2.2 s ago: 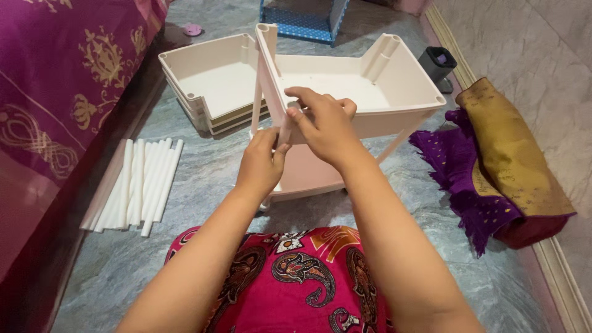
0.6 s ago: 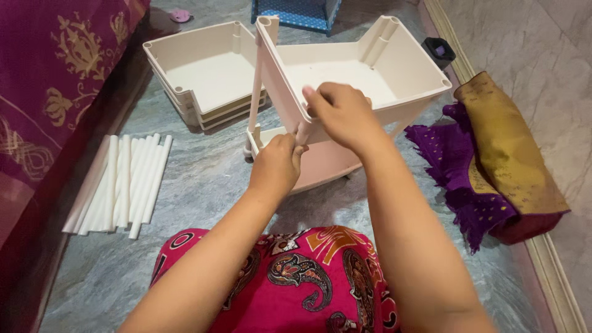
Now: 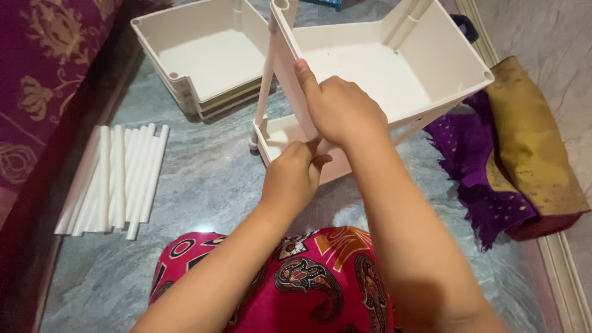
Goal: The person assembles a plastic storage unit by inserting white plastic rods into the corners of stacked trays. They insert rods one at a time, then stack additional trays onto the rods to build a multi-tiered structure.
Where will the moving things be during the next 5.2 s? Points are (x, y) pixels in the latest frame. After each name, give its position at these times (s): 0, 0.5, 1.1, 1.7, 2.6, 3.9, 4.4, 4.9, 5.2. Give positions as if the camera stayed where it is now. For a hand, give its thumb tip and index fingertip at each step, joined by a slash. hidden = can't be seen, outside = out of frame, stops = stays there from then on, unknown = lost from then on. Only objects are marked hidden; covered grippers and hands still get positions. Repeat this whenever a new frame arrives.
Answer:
wheeled plastic tray cart: (365, 93) (366, 98) (348, 120) (353, 120) (355, 117) (358, 98) (343, 120) stops
left hand: (325, 159)/(319, 148) (324, 174)/(322, 164) (291, 130)/(278, 115) (302, 149)/(289, 138) (306, 155)/(291, 148) (308, 112)/(308, 124) (294, 115)/(297, 130) (290, 108)/(296, 122) (291, 106)/(296, 113)
right hand: (306, 68)/(319, 114) (314, 121)/(336, 121) (378, 148)/(382, 135) (326, 133)/(331, 117) (326, 137)/(330, 128) (311, 96)/(319, 127) (322, 58)/(316, 95) (361, 13)/(353, 74) (340, 51)/(331, 85)

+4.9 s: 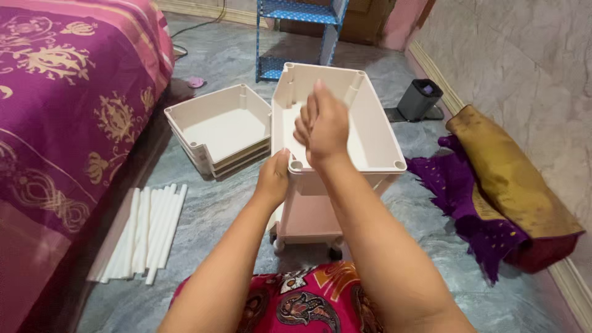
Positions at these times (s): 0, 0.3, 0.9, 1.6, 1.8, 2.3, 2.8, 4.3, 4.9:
wheeled plastic tray cart: (328, 157) (329, 157) (321, 153) (323, 153) (326, 152) (302, 162) (307, 169) (342, 172) (347, 186)
left hand: (285, 151)/(292, 161) (285, 149)/(291, 155) (284, 149)/(291, 163) (284, 157)/(294, 162) (298, 168)/(305, 177) (286, 161)/(281, 151) (255, 154)/(240, 121) (292, 185)/(264, 144) (273, 126)/(274, 105)
right hand: (321, 87)/(322, 123) (315, 108)/(311, 131) (392, 112)/(388, 135) (293, 170)/(304, 168) (306, 175)/(318, 175) (364, 161)/(368, 172) (338, 136)/(341, 149) (246, 103)/(256, 131) (305, 2)/(303, 39)

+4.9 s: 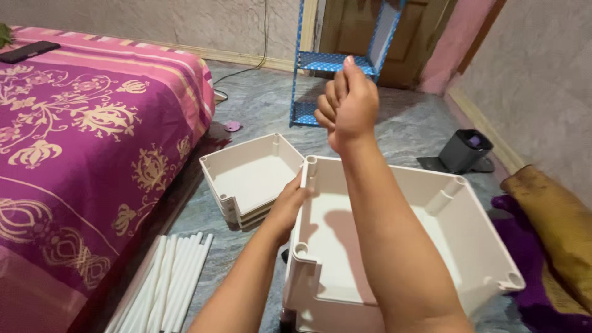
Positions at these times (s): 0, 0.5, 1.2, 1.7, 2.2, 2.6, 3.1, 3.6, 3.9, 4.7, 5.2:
wheeled plastic tray cart: (388, 248) (392, 250) (391, 239) (391, 239) (391, 239) (391, 239) (391, 239) (391, 239) (391, 239) (401, 238) (386, 245)
white plastic rod: (192, 282) (192, 282) (192, 282) (192, 282) (192, 282) (192, 282) (211, 263) (226, 259) (224, 242) (329, 222) (363, 203)
left hand: (309, 192)/(310, 167) (310, 189)/(307, 163) (280, 189)/(287, 180) (207, 229)/(216, 225) (200, 284)/(204, 278) (206, 310)/(200, 297) (202, 308)/(198, 304) (219, 310)/(211, 303) (225, 295)/(213, 289) (300, 294)/(291, 256) (304, 288)/(310, 254)
right hand: (348, 73)/(346, 109) (332, 109)/(333, 135) (293, 152)/(294, 171) (214, 223)/(214, 225) (207, 276)/(207, 275) (212, 299)/(215, 294) (215, 302)/(216, 300) (218, 275)/(219, 279) (221, 242)/(229, 255) (295, 199)/(316, 233) (310, 196)/(325, 225)

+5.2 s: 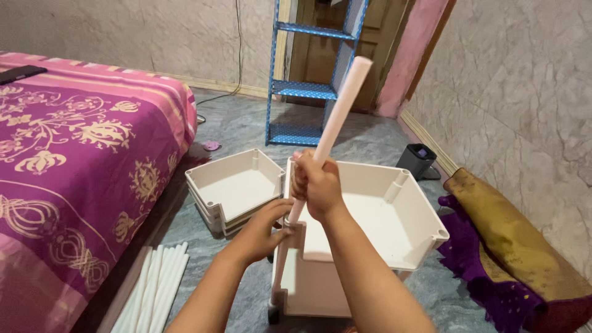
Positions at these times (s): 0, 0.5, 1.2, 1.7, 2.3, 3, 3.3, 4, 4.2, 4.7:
white plastic rod: (328, 139) (329, 146) (336, 150) (340, 157) (337, 161) (337, 163) (337, 158) (331, 161) (335, 160) (340, 159)
left hand: (293, 233)/(297, 209) (307, 245)/(306, 226) (310, 252)/(312, 231) (312, 249)/(308, 228) (311, 251)/(309, 233) (310, 250)/(309, 231) (310, 248)/(316, 226) (313, 248)/(315, 231) (311, 248)/(315, 234) (322, 246)/(321, 225)
right hand: (298, 154)/(307, 172) (299, 170)/(313, 187) (303, 183)/(321, 200) (308, 176)/(316, 197) (309, 177)/(310, 194) (309, 177)/(314, 200) (318, 191)/(320, 202) (302, 182)/(311, 201) (316, 196)/(321, 208) (312, 175)/(316, 199)

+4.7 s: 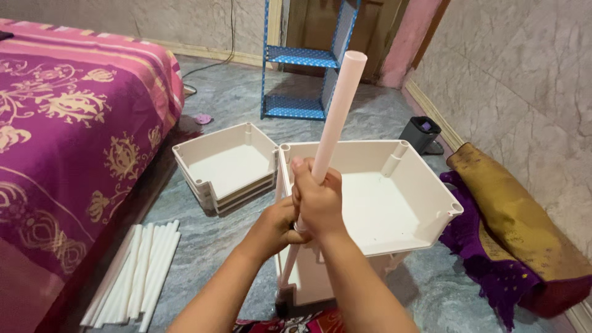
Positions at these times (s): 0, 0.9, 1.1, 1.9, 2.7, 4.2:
wheeled plastic tray cart: (361, 215) (359, 214) (358, 215) (354, 213) (330, 207) (291, 194)
white plastic rod: (328, 143) (327, 144) (327, 147) (328, 146) (346, 154) (400, 142)
left hand: (311, 238)/(311, 216) (315, 241)/(308, 224) (321, 239)/(307, 236) (322, 237)/(308, 218) (321, 258)/(308, 233) (351, 230)/(336, 222)
right hand: (297, 161)/(302, 189) (290, 163)/(301, 190) (310, 183)/(312, 204) (315, 167)/(326, 176) (335, 171)/(335, 192) (367, 169)/(369, 186)

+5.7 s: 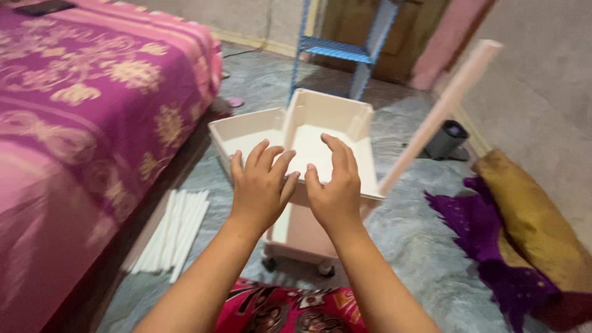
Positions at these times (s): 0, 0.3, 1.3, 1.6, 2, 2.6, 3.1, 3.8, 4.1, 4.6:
wheeled plastic tray cart: (324, 180) (324, 180) (324, 180) (324, 180) (324, 180) (324, 180) (324, 180) (323, 179) (334, 183) (345, 183)
white plastic rod: (173, 230) (173, 230) (173, 230) (173, 230) (197, 201) (205, 168) (236, 125) (338, 95) (348, 97) (376, 110)
left hand: (296, 176)/(292, 155) (230, 191)/(224, 170) (181, 254)/(176, 243) (184, 254)/(173, 246) (197, 244)/(191, 237) (211, 222)/(203, 211) (245, 196)/(236, 182) (284, 198)/(290, 168) (300, 214)/(302, 188) (325, 218)/(329, 192)
right hand: (312, 167)/(324, 137) (235, 184)/(239, 157) (189, 247)/(194, 235) (194, 249)/(198, 239) (195, 236)/(203, 232) (207, 200)/(208, 197) (236, 160)/(234, 150) (303, 116)/(308, 135) (311, 122)/(322, 146) (339, 145)/(355, 167)

